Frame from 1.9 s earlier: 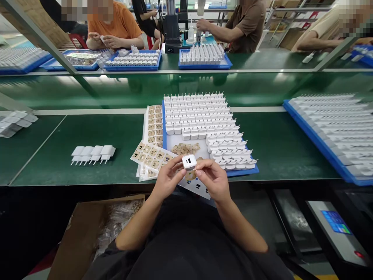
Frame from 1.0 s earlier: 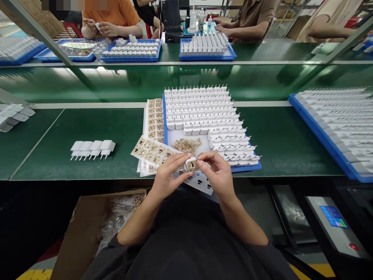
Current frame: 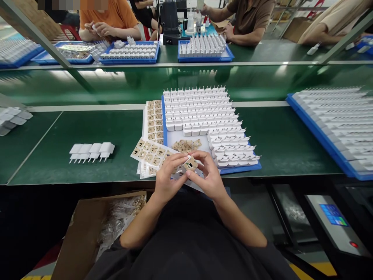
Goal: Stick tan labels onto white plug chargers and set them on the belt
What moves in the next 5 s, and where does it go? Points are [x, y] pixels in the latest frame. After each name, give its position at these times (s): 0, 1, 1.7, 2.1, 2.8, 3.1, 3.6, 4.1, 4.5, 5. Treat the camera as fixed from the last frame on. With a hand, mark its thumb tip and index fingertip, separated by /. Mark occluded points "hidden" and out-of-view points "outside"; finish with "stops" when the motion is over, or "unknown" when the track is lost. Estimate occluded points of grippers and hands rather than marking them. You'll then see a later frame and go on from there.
white plug charger: [188, 163] [187, 167] [167, 158] [116, 147] [114, 148] stops
white plug charger: [187, 131] [187, 131] [187, 131] [187, 131] [187, 131] [187, 131] [187, 131] [187, 131] [191, 159] [190, 165]
strip sheet of tan labels: [171, 164] [171, 164] [171, 164] [168, 162] [178, 170] [177, 172] [177, 169] [176, 165] stops
tan label: [191, 164] [189, 167] [191, 147] hidden hidden hidden hidden hidden hidden hidden
tan label: hidden hidden hidden hidden hidden hidden [196, 172] [190, 178] [188, 183] [193, 183]
left hand: [189, 170]/[189, 159] [192, 175]/[187, 162] [169, 164]/[165, 150] [120, 146]/[114, 139] [185, 178]/[187, 166] [182, 183]/[186, 171] [180, 169]/[184, 160] [188, 133]/[189, 128] [185, 156]/[183, 148] [189, 173]/[187, 159]
right hand: [188, 171]/[191, 158] [196, 167]/[191, 159] [193, 150]/[189, 144] [182, 170]/[176, 169] [190, 174]/[186, 168] [192, 172]/[189, 169] [201, 171]/[199, 172] [197, 174]/[195, 175] [196, 177]/[195, 178] [198, 175]/[198, 175]

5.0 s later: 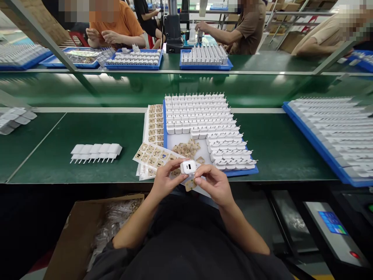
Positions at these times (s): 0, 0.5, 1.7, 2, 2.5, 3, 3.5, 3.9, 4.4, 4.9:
white plug charger: [188, 167] [190, 170] [188, 167] [188, 168] [189, 168] [188, 172] [151, 160] [120, 148] [108, 146] [101, 144]
strip sheet of tan labels: [175, 168] [175, 168] [175, 168] [175, 168] [175, 168] [175, 168] [175, 168] [173, 166] [179, 172] [182, 172]
tan label: [191, 184] [194, 171] [190, 169] [192, 171] [191, 173] [189, 175] [189, 143] hidden hidden hidden
left hand: [187, 175]/[186, 161] [189, 178]/[188, 163] [187, 176]/[183, 164] [190, 176]/[187, 170] [191, 175]/[188, 171] [188, 182]/[183, 169] [154, 163]/[149, 155] [124, 148]/[118, 145] [113, 144]/[107, 142] [157, 162]/[159, 157]
right hand: [196, 177]/[196, 176] [200, 166]/[201, 166] [190, 173]/[193, 161] [190, 171]/[192, 166] [192, 169]/[193, 167] [194, 166]/[190, 163] [192, 150]/[188, 147] [181, 172]/[176, 171] [189, 182]/[183, 181] [182, 178]/[181, 174]

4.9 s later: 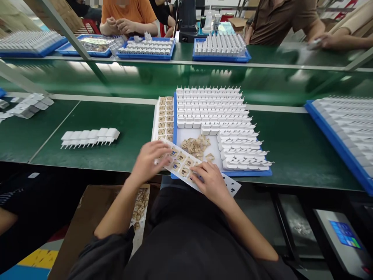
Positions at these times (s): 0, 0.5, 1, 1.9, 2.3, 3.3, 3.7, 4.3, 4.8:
white plug charger: [206, 130] [206, 130] [206, 129] [199, 160] [201, 160] stops
strip sheet of tan labels: [193, 169] [191, 167] [187, 159] stops
tan label: hidden hidden [196, 177] [205, 174] [206, 171] [203, 163] stops
left hand: [167, 156]/[169, 151] [186, 171]/[191, 165] [206, 136]/[208, 124] [196, 162]/[198, 154] [204, 168]/[205, 154] stops
right hand: [191, 174]/[190, 170] [198, 171]/[196, 174] [200, 173]/[200, 175] [213, 167]/[211, 168] [214, 166]/[213, 167] [209, 160]/[209, 159] [208, 164]/[208, 163] [209, 159]/[213, 156] [207, 159]/[211, 155]

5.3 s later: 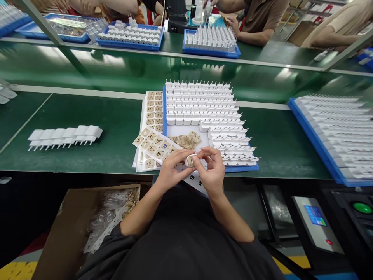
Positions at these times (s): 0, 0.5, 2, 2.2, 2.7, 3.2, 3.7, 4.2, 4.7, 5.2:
white plug charger: [191, 160] [190, 159] [188, 159] [188, 160] [187, 163] [185, 158] [186, 158] [165, 159] [100, 132] [99, 133]
strip sheet of tan labels: [174, 158] [174, 158] [174, 158] [174, 158] [174, 158] [174, 158] [174, 158] [174, 158] [180, 160] [172, 168]
tan label: [192, 160] [191, 159] [188, 160] [188, 161] [188, 165] [186, 158] [185, 167] hidden hidden hidden
left hand: [194, 167]/[196, 152] [193, 166]/[193, 151] [190, 167]/[187, 154] [191, 166]/[188, 154] [193, 167]/[192, 159] [190, 165]/[187, 152] [190, 164]/[188, 151] [172, 162]/[163, 147] [105, 129]/[100, 124] [166, 156]/[169, 152]
right hand: [195, 157]/[201, 149] [195, 157]/[201, 146] [186, 165]/[191, 155] [185, 166]/[191, 154] [193, 160]/[194, 159] [195, 168]/[193, 169] [193, 169]/[191, 170] [187, 158]/[185, 155] [180, 176]/[172, 177] [183, 177]/[177, 177]

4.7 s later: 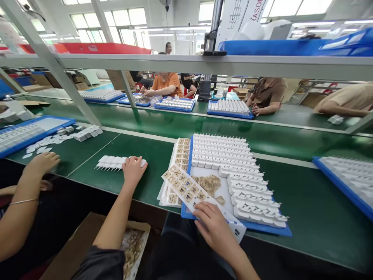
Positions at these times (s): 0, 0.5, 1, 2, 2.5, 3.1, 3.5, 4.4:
white plug charger: [195, 163] [195, 163] [195, 163] [195, 163] [195, 163] [199, 172] [207, 196] [208, 203]
strip sheet of tan labels: [200, 201] [192, 207] [188, 209] [182, 205] [184, 197] [189, 196] stops
tan label: hidden hidden hidden hidden [201, 207] [208, 207] [210, 214] [211, 204]
left hand: [145, 162]/[143, 158] [188, 194]/[191, 190] [186, 203]/[189, 198] [180, 199]/[184, 194] [188, 180]/[188, 171] [200, 174]/[193, 166] [201, 197]/[204, 186] [207, 210]/[211, 192]
right hand: [199, 218]/[192, 216] [203, 219]/[197, 217] [191, 204]/[190, 201] [186, 196]/[184, 197] [208, 203]/[207, 205] [214, 207]/[214, 207] [216, 209]/[217, 210] [217, 200]/[217, 200]

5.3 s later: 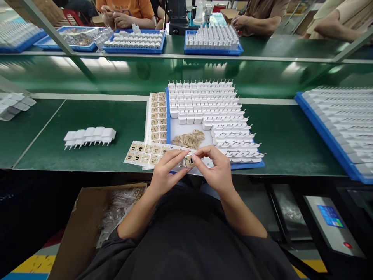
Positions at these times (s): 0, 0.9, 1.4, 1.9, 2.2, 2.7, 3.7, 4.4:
white plug charger: [188, 161] [193, 159] [193, 161] [187, 160] [175, 153] [116, 132] [114, 134] [114, 134]
tan label: [189, 162] [194, 160] [192, 165] [188, 162] [193, 149] hidden hidden hidden
left hand: [189, 167]/[191, 150] [191, 164]/[191, 156] [191, 165]/[192, 160] [188, 168]/[185, 155] [178, 161]/[174, 148] [124, 130]/[119, 129] [168, 157]/[165, 144] [168, 157]/[169, 148]
right hand: [194, 155]/[195, 158] [189, 162]/[192, 154] [195, 158]/[193, 156] [194, 158]/[191, 158] [199, 149]/[196, 147] [181, 157]/[175, 155] [169, 150]/[164, 149] [175, 149]/[171, 150]

